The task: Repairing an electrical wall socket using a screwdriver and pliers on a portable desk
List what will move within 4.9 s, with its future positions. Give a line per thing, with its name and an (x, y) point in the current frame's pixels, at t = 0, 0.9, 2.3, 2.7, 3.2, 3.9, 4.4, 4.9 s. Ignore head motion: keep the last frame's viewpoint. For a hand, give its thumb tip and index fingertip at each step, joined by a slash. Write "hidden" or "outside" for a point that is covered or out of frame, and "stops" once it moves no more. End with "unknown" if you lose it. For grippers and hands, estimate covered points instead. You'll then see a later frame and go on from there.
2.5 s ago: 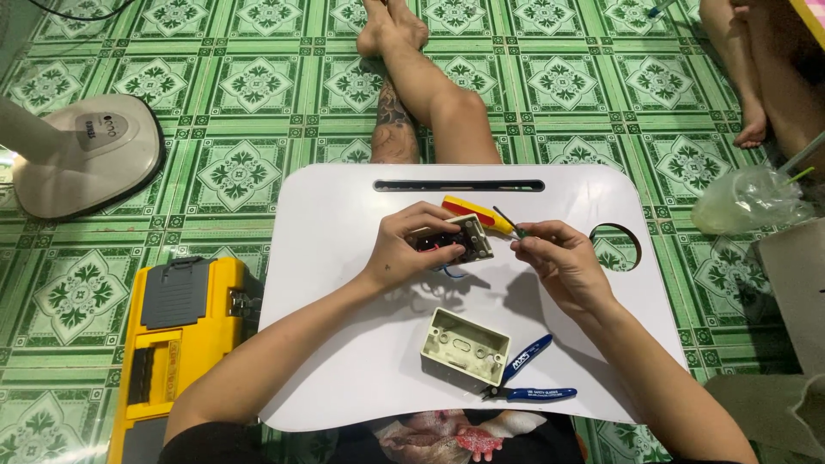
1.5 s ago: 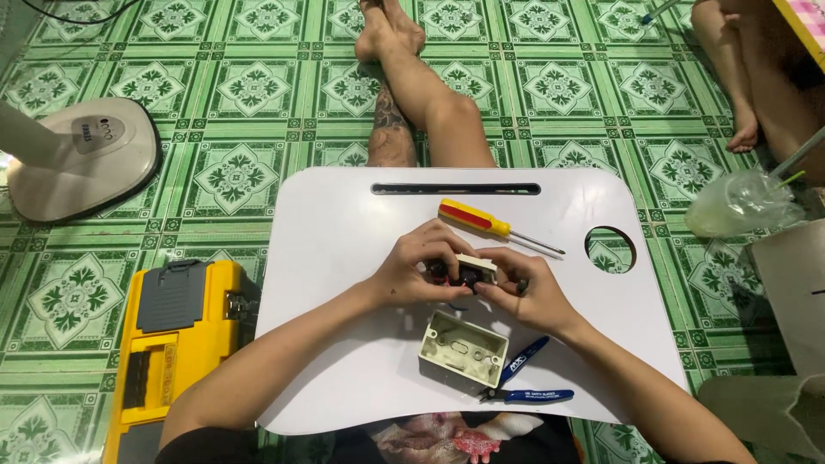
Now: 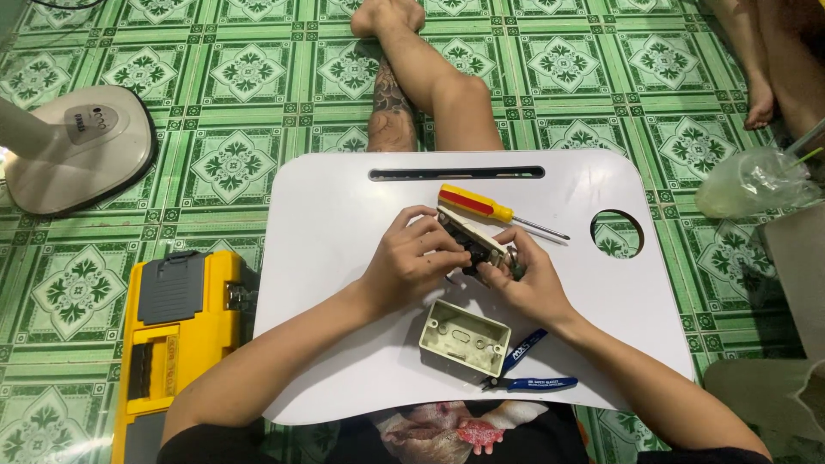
wall socket with wires: (474, 245) (467, 269) (466, 266) (472, 255) (475, 252) (475, 254) (462, 250) (456, 235)
small green-handled screwdriver: (516, 268) (510, 253) (517, 251) (512, 256) (518, 257) (516, 261) (514, 260) (536, 240)
left hand: (466, 252)/(466, 260) (462, 244)/(463, 247) (464, 246)/(468, 244) (459, 238)/(467, 241) (461, 245)/(465, 249) (462, 249)/(467, 253) (469, 265)/(476, 224) (464, 250)/(466, 211)
right hand: (482, 267)/(488, 247) (480, 267)/(483, 248) (494, 257)/(496, 232) (478, 256)/(479, 251) (485, 251)/(487, 251) (480, 256)/(492, 259) (485, 259)/(483, 250) (516, 239)/(505, 236)

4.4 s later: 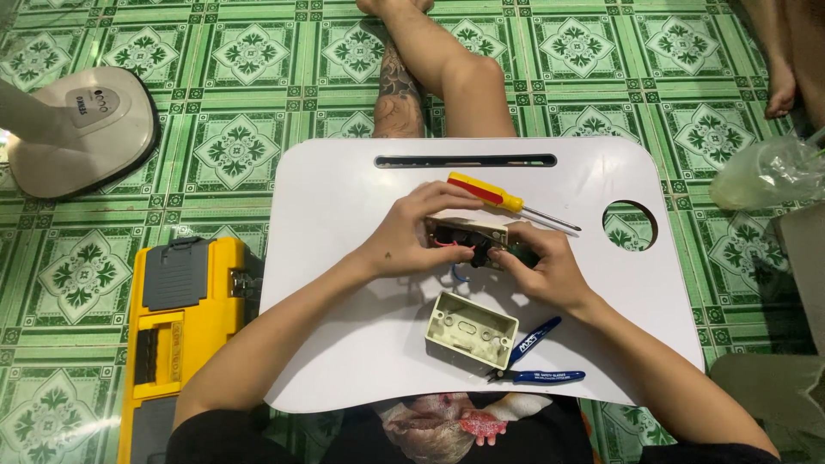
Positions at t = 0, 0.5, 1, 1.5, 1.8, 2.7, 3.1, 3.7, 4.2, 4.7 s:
wall socket with wires: (468, 240) (462, 224) (425, 169) (427, 170) (439, 175) (438, 175) (469, 208) (483, 217) stops
small green-handled screwdriver: (521, 250) (544, 230) (483, 276) (435, 266) (468, 283) (457, 260) (521, 260) (523, 258) (510, 262) (500, 265)
left hand: (475, 256)/(483, 213) (470, 240)/(473, 199) (435, 176)/(413, 148) (432, 178)/(412, 150) (443, 191)/(420, 162) (441, 194)/(413, 172) (473, 231)/(462, 193) (481, 241)/(476, 209) (486, 243)/(480, 212) (490, 243)/(483, 215)
right hand: (491, 249)/(489, 240) (523, 229)/(513, 225) (479, 270)/(479, 267) (437, 255)/(428, 255) (470, 273)/(456, 271) (455, 267)/(454, 257) (481, 253)/(476, 255) (497, 230)/(487, 236) stops

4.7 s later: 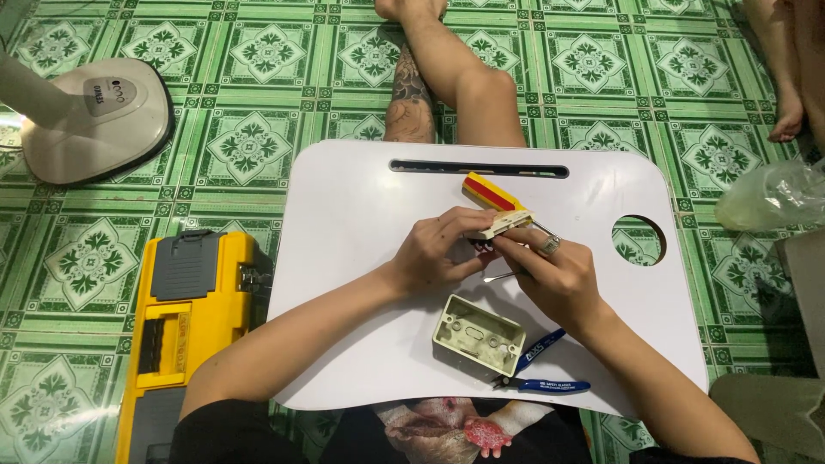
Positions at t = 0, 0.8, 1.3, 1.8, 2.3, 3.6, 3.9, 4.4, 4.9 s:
wall socket with wires: (498, 229) (497, 230) (491, 227) (494, 229) (503, 231) (512, 243) stops
small green-handled screwdriver: (511, 273) (502, 272) (507, 287) (538, 278) (564, 213) (568, 237) (567, 233) (562, 229) (542, 224)
left hand: (500, 252)/(496, 223) (500, 252)/(495, 224) (495, 249)/(490, 212) (498, 252)/(481, 211) (494, 249)/(488, 225) (503, 265)/(498, 245) stops
right hand: (506, 239)/(495, 243) (509, 244)/(498, 245) (506, 257)/(487, 234) (511, 253)/(499, 229) (567, 221)/(580, 206) (555, 242)/(588, 202) (556, 238)/(586, 200) (562, 232)/(581, 191) (547, 227)/(545, 187)

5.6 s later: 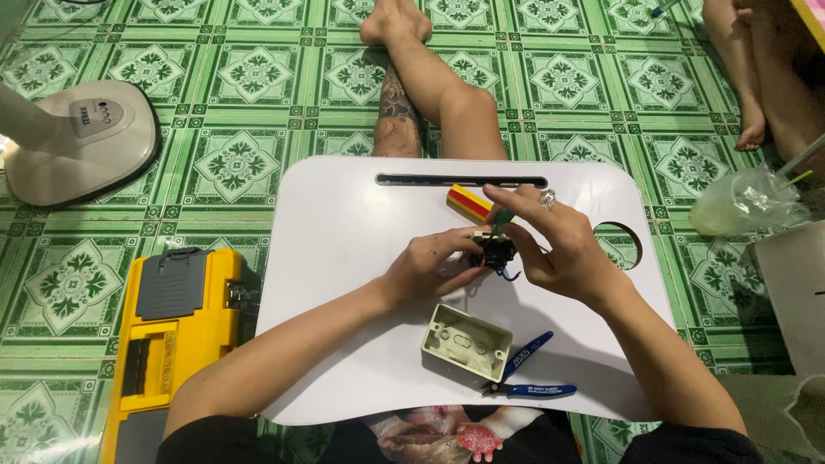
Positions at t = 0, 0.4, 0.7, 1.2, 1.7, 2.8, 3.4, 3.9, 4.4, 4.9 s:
wall socket with wires: (495, 249) (495, 250) (495, 249) (494, 255) (494, 257) (495, 257) (491, 249) (494, 265) stops
small green-handled screwdriver: (503, 219) (502, 219) (504, 218) (500, 224) (497, 233) (497, 235) (509, 199) (509, 229) (506, 242) (503, 246)
left hand: (488, 268)/(483, 251) (486, 270)/(482, 252) (487, 268)/(483, 249) (483, 268)/(484, 249) (483, 267)/(482, 251) (486, 267)/(482, 252) (481, 252)/(479, 230) (485, 276)/(483, 255) (484, 279)/(484, 263) (484, 280)/(482, 264)
right hand: (507, 224)/(489, 192) (505, 225)/(490, 191) (506, 223)/(491, 189) (502, 227)/(484, 198) (497, 232)/(481, 213) (495, 230)/(485, 214) (504, 209)/(501, 170) (499, 234)/(492, 201) (495, 243)/(486, 219) (495, 250)/(490, 228)

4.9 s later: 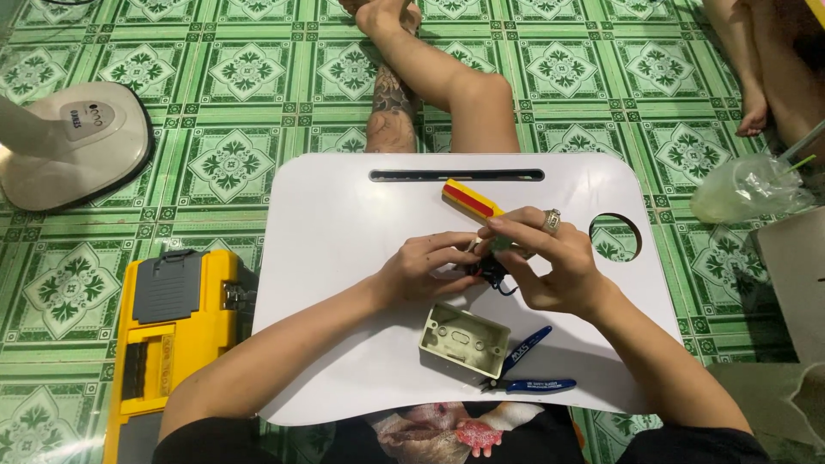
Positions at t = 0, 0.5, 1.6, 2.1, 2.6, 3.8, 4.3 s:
left hand: (481, 277)/(479, 260) (481, 276)/(479, 260) (482, 275)/(477, 261) (484, 277)/(478, 256) (482, 277)/(481, 242) stops

